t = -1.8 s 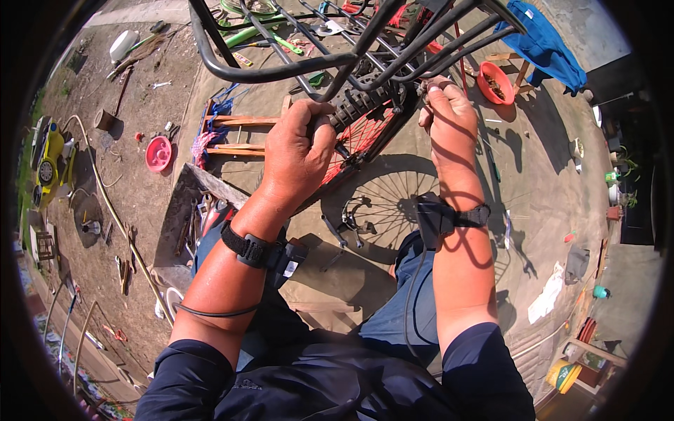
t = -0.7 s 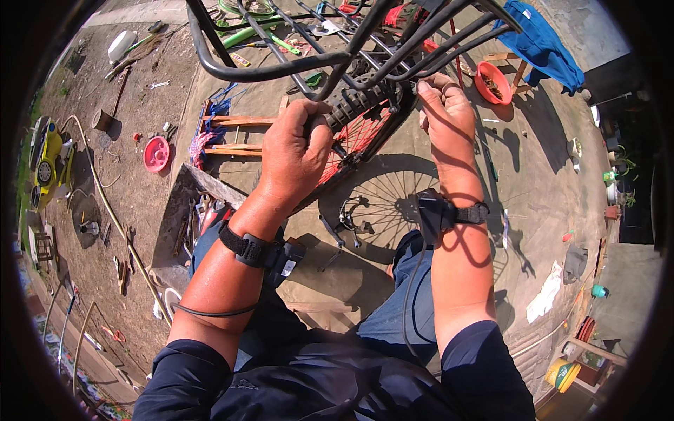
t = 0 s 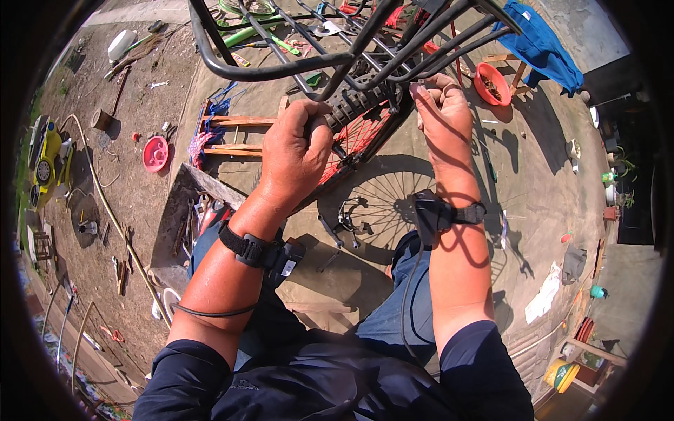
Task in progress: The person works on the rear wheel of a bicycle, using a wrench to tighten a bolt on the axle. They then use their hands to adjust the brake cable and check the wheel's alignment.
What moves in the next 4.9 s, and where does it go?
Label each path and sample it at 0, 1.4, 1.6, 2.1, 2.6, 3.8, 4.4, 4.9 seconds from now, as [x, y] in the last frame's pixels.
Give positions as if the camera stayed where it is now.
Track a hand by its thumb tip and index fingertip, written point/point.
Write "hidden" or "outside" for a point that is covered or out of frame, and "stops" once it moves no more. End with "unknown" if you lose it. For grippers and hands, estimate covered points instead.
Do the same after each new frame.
left hand: [319, 119]/[322, 112] [340, 124]/[319, 117] [339, 132]/[325, 121] [343, 134]/[331, 123] [347, 132]/[330, 125] [341, 131]/[327, 124] stops

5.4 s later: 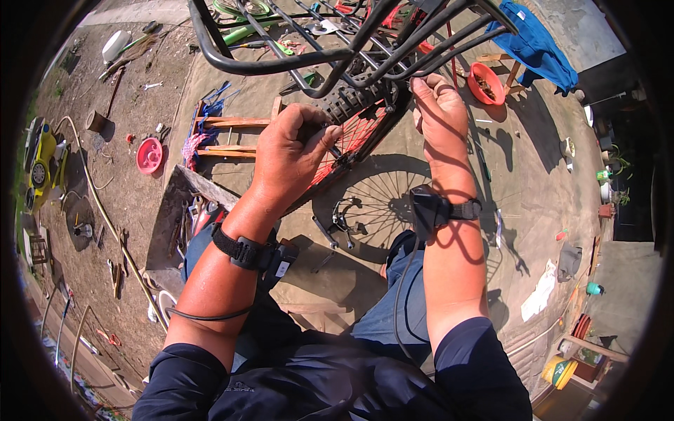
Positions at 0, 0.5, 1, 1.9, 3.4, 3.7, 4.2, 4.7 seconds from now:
red brake cable: [453, 61] [453, 61] [453, 61] [453, 61] [412, 90] stops
small metal cable adjuster: hidden hidden hidden [494, 103] [382, 163] [379, 164] [363, 171] [356, 184]
left hand: [337, 130]/[323, 126] [337, 130]/[323, 126] [336, 129]/[324, 125] [333, 129]/[326, 120] [377, 167]/[379, 159] [374, 168]/[378, 159] [361, 180]/[358, 171] [360, 191]/[350, 184]
right hand: [415, 77]/[410, 77] [424, 79]/[413, 74] [422, 80]/[413, 75] [508, 91]/[497, 84] [409, 114]/[394, 115] [409, 114]/[394, 114] [385, 118]/[395, 132] [380, 116]/[377, 120]

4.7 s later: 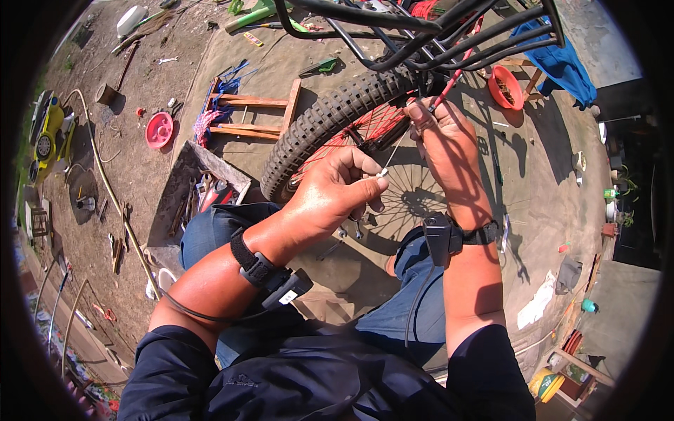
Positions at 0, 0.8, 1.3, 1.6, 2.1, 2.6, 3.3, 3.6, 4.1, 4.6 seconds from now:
red brake cable: [448, 87] [447, 87] [450, 80] [441, 82] [436, 83] [431, 84] stops
small metal cable adjuster: [382, 174] [383, 158] [399, 143] [411, 128] [409, 124] [409, 122] [405, 118] [407, 119] [402, 124] [398, 130]
left hand: [386, 182]/[375, 174] [388, 163]/[381, 159] [401, 149]/[395, 143] [410, 135]/[407, 135] [409, 129]/[406, 124] [407, 131]/[401, 126] [401, 121]/[396, 117] [402, 122]/[399, 119] [403, 118]/[408, 129] [386, 137]/[391, 149]
right hand: [412, 107]/[408, 111] [412, 105]/[408, 111] [444, 99]/[433, 95] [433, 101]/[420, 105] [427, 97]/[413, 109] [419, 100]/[409, 106] [409, 101]/[401, 109] [414, 100]/[403, 109] [412, 99]/[400, 104] [410, 108]/[400, 114]

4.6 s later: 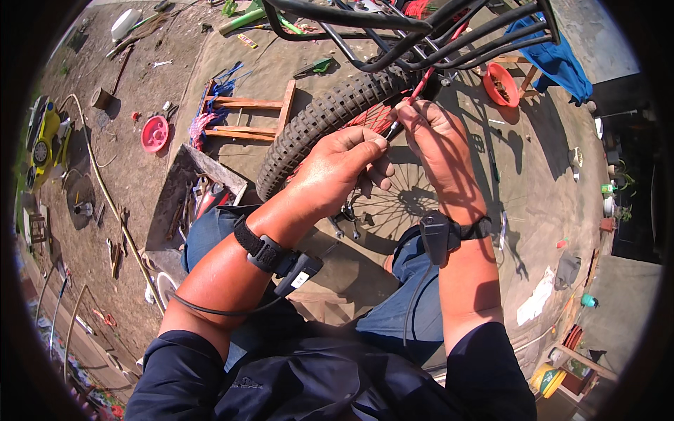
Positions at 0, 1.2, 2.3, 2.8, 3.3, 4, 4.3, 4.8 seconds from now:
red brake cable: [421, 84] [440, 81] [439, 96] [441, 92] [442, 95] stops
small metal cable adjuster: [392, 131] [396, 128] [354, 158] [344, 169] [345, 162] [353, 160] stops
left hand: [381, 138]/[386, 149] [399, 134]/[387, 127] [353, 160]/[359, 145] [342, 173]/[344, 167] [342, 164]/[348, 158] [352, 161]/[358, 153] stops
right hand: [404, 108]/[394, 115] [435, 96]/[406, 96] [418, 134]/[410, 105] [419, 128]/[415, 106] [417, 134]/[413, 110] [417, 137]/[413, 110] [417, 134]/[411, 106] [424, 140]/[419, 111]

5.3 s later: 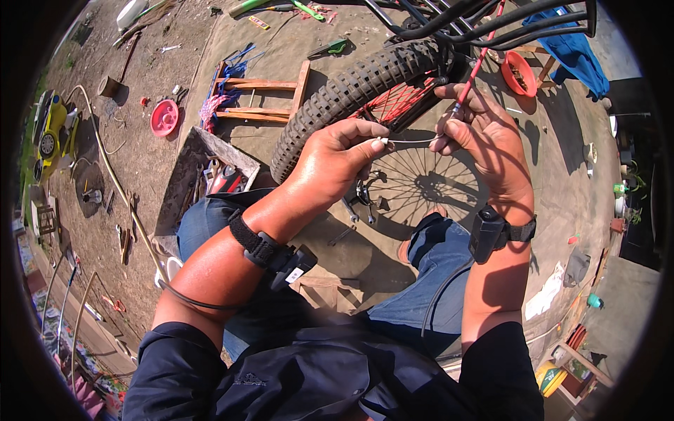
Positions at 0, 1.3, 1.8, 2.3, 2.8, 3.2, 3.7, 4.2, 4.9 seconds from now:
red brake cable: [471, 79] [469, 76] [460, 72] [455, 71] [451, 72] [450, 73] [442, 78] [437, 80] [443, 84]
small metal cable adjuster: [383, 141] [430, 136] [431, 126] [429, 113] [425, 122] [418, 128] [414, 134] [407, 131] [421, 118]
left hand: [382, 142]/[386, 135] [429, 144]/[416, 147] [431, 135]/[422, 145] [427, 122]/[422, 128] [426, 130]/[416, 141] [416, 133]/[410, 151] [413, 145]/[404, 159] [406, 131]/[409, 154] [406, 159]/[404, 165]
right hand: [448, 120]/[440, 91] [462, 97]/[446, 86] [451, 90]/[440, 86] [448, 86]/[437, 84] [447, 83]/[437, 85] [441, 87]/[430, 88] [429, 103]/[413, 113] [409, 140]/[395, 132] [426, 115]/[416, 114]

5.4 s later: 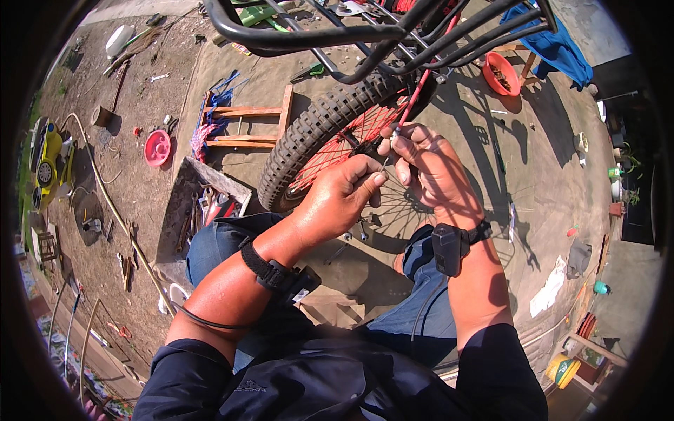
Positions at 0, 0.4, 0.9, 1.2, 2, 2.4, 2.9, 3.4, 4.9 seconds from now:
bicycle with black rack and red spokes: [381, 83] [381, 83] [381, 83] [381, 83] [381, 83] [381, 83] [385, 80] [387, 76] [391, 71]
red brake cable: [413, 101] [413, 100] [413, 99] [418, 101] [425, 99] [469, 88] [506, 73] [515, 68] [503, 53]
left hand: [383, 178]/[378, 183] [381, 171]/[383, 174] [392, 153]/[392, 151] [389, 159]/[386, 151] [382, 164]/[379, 158] [382, 163]/[382, 155] [358, 126]/[357, 118] [339, 111]/[319, 88] [393, 86]/[375, 65]
right hand: [402, 138]/[389, 135] [399, 136]/[391, 125] [405, 136]/[395, 126] [404, 139]/[396, 136] [413, 133]/[401, 131] [455, 122]/[448, 119] [504, 109]/[494, 101] [512, 101]/[504, 91] [495, 85]/[493, 73]

